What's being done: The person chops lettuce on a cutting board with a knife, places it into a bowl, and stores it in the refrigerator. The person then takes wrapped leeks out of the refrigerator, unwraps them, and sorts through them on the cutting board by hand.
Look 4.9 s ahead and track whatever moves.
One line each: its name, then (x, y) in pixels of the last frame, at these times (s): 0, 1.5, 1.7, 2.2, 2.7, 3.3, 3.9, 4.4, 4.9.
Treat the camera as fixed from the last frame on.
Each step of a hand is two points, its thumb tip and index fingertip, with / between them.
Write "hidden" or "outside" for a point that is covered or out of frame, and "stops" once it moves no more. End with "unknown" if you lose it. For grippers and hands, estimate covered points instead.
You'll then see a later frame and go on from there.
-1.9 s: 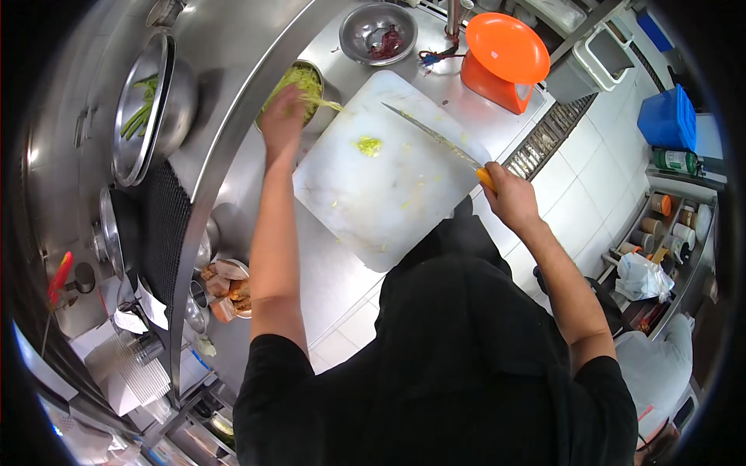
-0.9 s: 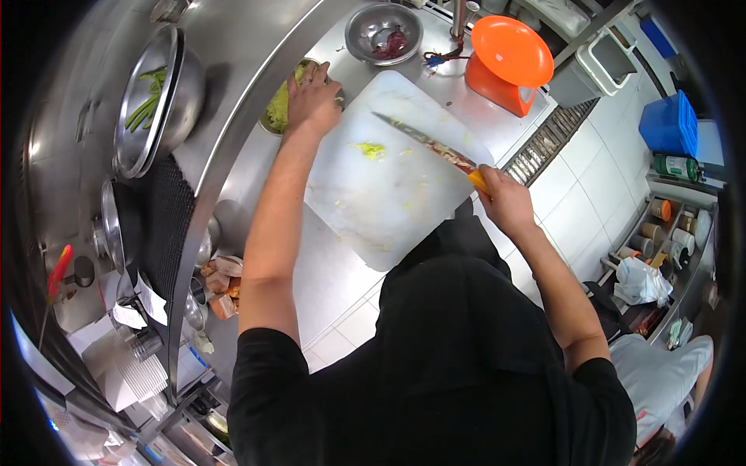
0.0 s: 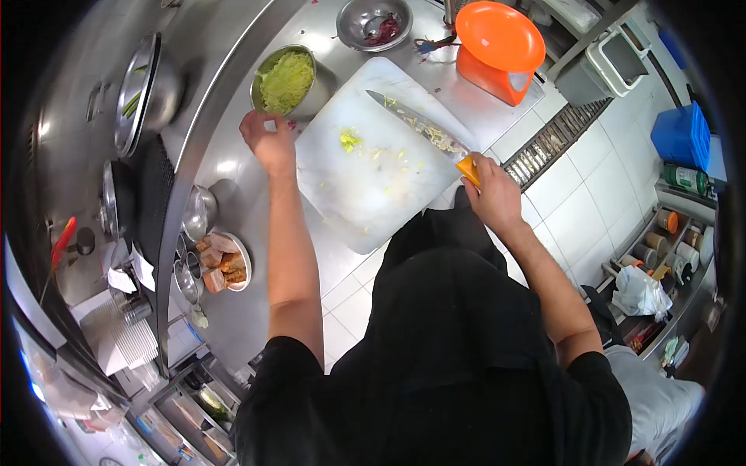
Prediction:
chef's knife with orange handle: (434, 135) (355, 100) (345, 99) (366, 120) (396, 141) (478, 173) (397, 206) (368, 191) (353, 133)
small clump of shredded lettuce: (350, 141) (350, 141) (350, 141) (350, 141) (350, 141) (350, 141) (356, 185) (328, 156) hidden
left hand: (279, 115)/(266, 107) (297, 80)/(273, 71) (324, 92)/(281, 67) (282, 63)/(268, 53) (300, 163)/(297, 161) (332, 192)/(334, 171) (336, 198)/(323, 176) (302, 161)/(295, 142) (268, 61)/(258, 51)
right hand: (466, 180)/(475, 156) (341, 114)/(342, 115) (326, 110)/(326, 115) (356, 152)/(360, 144) (414, 179)/(408, 160) (476, 216)/(477, 204) (403, 236)/(407, 222) (362, 226)/(367, 209) (339, 179)/(347, 168)

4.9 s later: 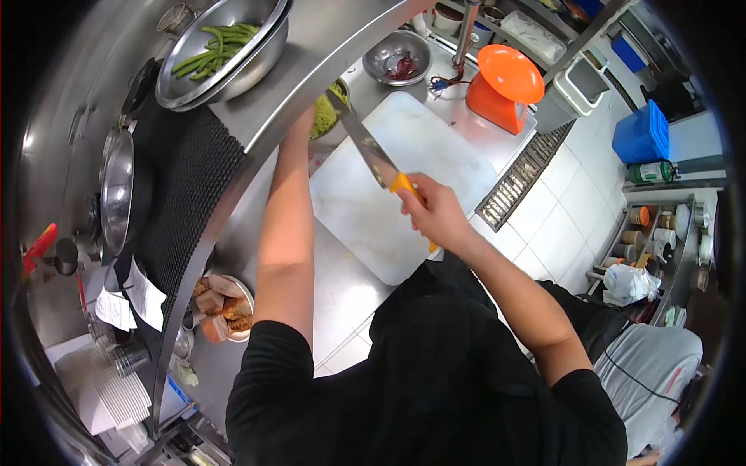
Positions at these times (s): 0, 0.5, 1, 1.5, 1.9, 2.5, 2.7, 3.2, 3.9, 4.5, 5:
chef's knife with orange handle: (379, 163) (397, 205) (381, 182) (375, 183) (375, 183) (375, 183) hidden hidden hidden hidden hidden
steel pot of shredded lettuce: (326, 113) (326, 113) (326, 113) (337, 108) (334, 104) (473, 71) (652, 147) (688, 192) (689, 111) hidden hidden
left hand: (307, 79)/(293, 69) (317, 104)/(312, 92) (317, 123)/(314, 114) (310, 108)/(304, 98) (313, 119)/(309, 121) (415, 116)/(415, 89) (547, 151)/(554, 130) (627, 145)/(623, 127) (643, 92)/(639, 98) (661, 83)/(657, 87) (661, 60)/(658, 65)
right hand: (400, 195)/(401, 187) (440, 235)/(436, 217) (426, 195)/(418, 180) (356, 130)/(361, 126) (331, 115)/(339, 113) (409, 114)/(411, 115) (529, 147)/(525, 146) (645, 195)/(645, 202) (674, 133)/(676, 137) (685, 100)/(685, 98) unknown

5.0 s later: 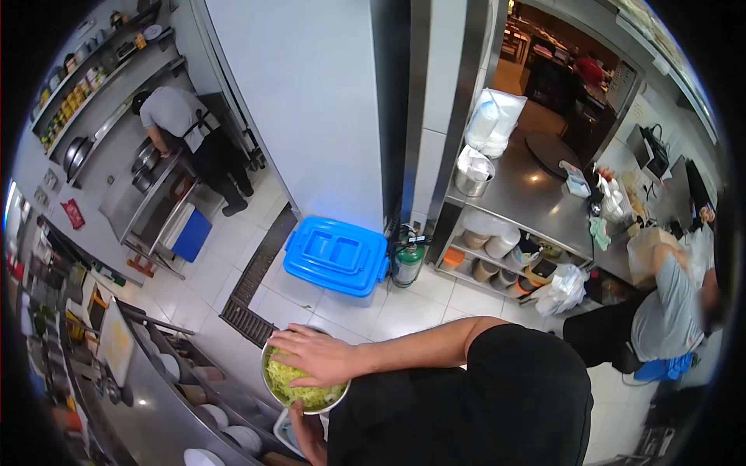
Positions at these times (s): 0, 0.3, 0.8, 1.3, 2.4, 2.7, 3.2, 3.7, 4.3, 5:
steel pot of shredded lettuce: (305, 373) (247, 333) (203, 262) (203, 217) (217, 120) (238, 103) (256, 81) (281, 62) (290, 53) (294, 49)
left hand: (298, 403)/(297, 383) (237, 362)/(241, 343) (191, 290)/(200, 281) (188, 232)/(199, 231) (205, 128)/(213, 131) (229, 108)/(236, 111) (246, 85)/(253, 88) (266, 61)/(269, 66) (266, 26)/(260, 25) (266, 25)/(264, 25)
right hand: (293, 382)/(274, 355) (231, 346)/(221, 318) (206, 235)/(211, 222) (209, 191)/(219, 195) (216, 124)/(220, 118) (235, 107)/(241, 104) (252, 86)/(257, 83) (281, 67)/(286, 64) (294, 56)/(298, 53) (302, 50)/(305, 48)

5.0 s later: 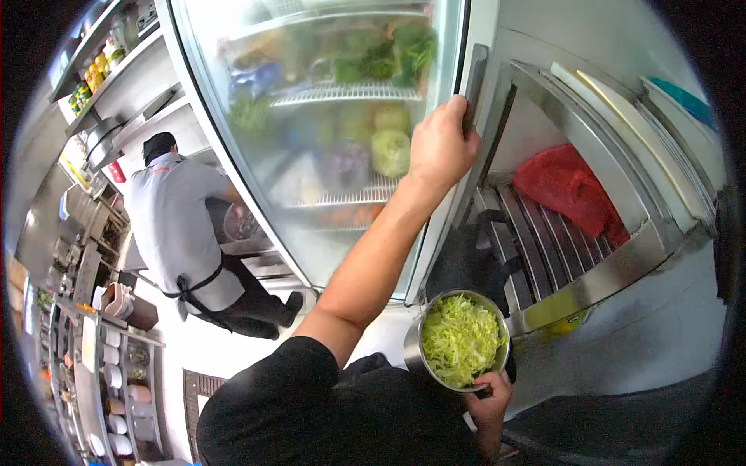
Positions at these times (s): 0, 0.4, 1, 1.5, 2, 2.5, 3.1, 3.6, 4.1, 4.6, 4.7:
steel pot of shredded lettuce: (460, 341) (465, 347) (467, 341) (454, 327) (426, 272) (410, 249) (432, 282) stops
glass refrigerator door: (332, 146) (301, 138) (150, 264) (174, 405) (210, 410) (206, 403) (205, 391) (205, 399) (208, 396) (208, 412) (206, 417)
left hand: (469, 130)/(458, 121) (423, 213)/(418, 178) outside/(187, 454) outside outside outside outside outside outside outside outside
right hand: (459, 388)/(478, 385) (470, 396)/(493, 382) (480, 382)/(500, 366) (449, 331)/(468, 325) (415, 269)/(432, 261) (396, 249)/(407, 235) (455, 240)/(462, 233) (484, 198)/(511, 183) (487, 184)/(508, 172) (492, 174)/(494, 154) (495, 177)/(499, 156)

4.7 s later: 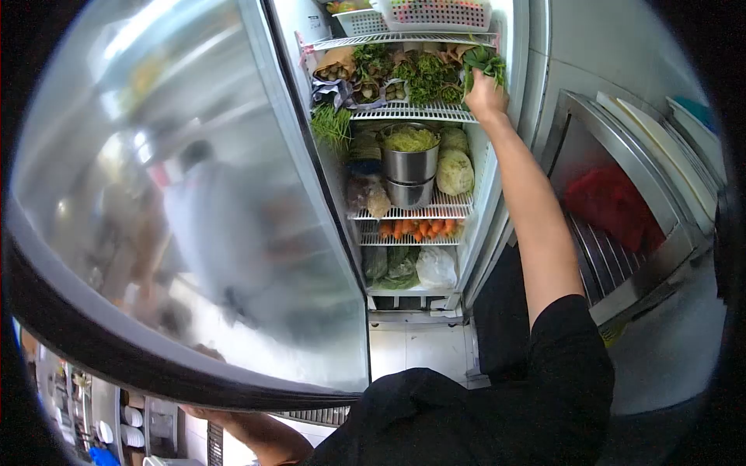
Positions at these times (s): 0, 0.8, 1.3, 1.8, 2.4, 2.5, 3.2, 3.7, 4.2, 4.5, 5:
glass refrigerator door: (192, 216) (238, 182) (238, 182) (238, 182) (238, 182) (238, 182) (238, 182) (238, 182) (315, 197) (391, 190) (410, 166)
paper-wrapped bundle of leeks: hidden hidden hidden (478, 95) (478, 104) (482, 110) (483, 144) (468, 201) (565, 251) (573, 321) (382, 340)
left hand: (165, 382)/(168, 350) (464, 128)/(448, 108) (499, 89)/(483, 72) (487, 65)/(475, 65) (482, 60)/(469, 64) (482, 61)/(466, 63) (460, 87)/(442, 86) (468, 185)/(487, 181) (556, 293)/(573, 240) (548, 379)/(592, 302) (379, 368)/(383, 326)
right hand: (473, 86)/(473, 72) (471, 90)/(472, 90) (465, 101)/(469, 88) (473, 104)/(478, 89) (471, 121)/(483, 104) (471, 128)/(486, 111) (474, 199)/(496, 175) (463, 295)/(480, 275) (447, 333)/(447, 319) (458, 322)/(455, 309) (507, 243)/(498, 242)

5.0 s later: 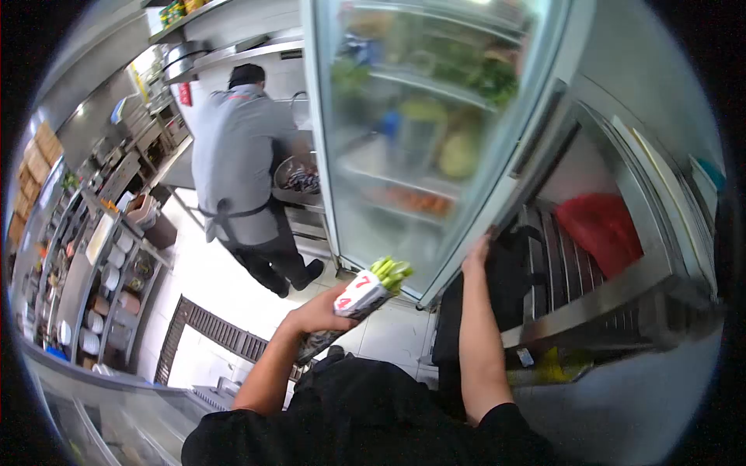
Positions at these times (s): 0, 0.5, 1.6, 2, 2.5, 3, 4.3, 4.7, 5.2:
glass refrigerator door: (425, 134) (367, 123) hidden hidden hidden hidden hidden hidden hidden
paper-wrapped bundle of leeks: (359, 298) (279, 342) (228, 385) (182, 365) (129, 353) (103, 372) hidden hidden hidden
left hand: (354, 326)/(361, 285) (279, 356)/(277, 348) (233, 382)/(239, 394) (182, 358)/(188, 371) (130, 348)/(135, 358) (102, 361)/(108, 374) unknown
right hand: (489, 229)/(480, 227) (445, 240)/(446, 247) (257, 299)/(264, 297) (177, 291)/(183, 292) (138, 287)/(142, 287) (105, 327)/(109, 326) unknown

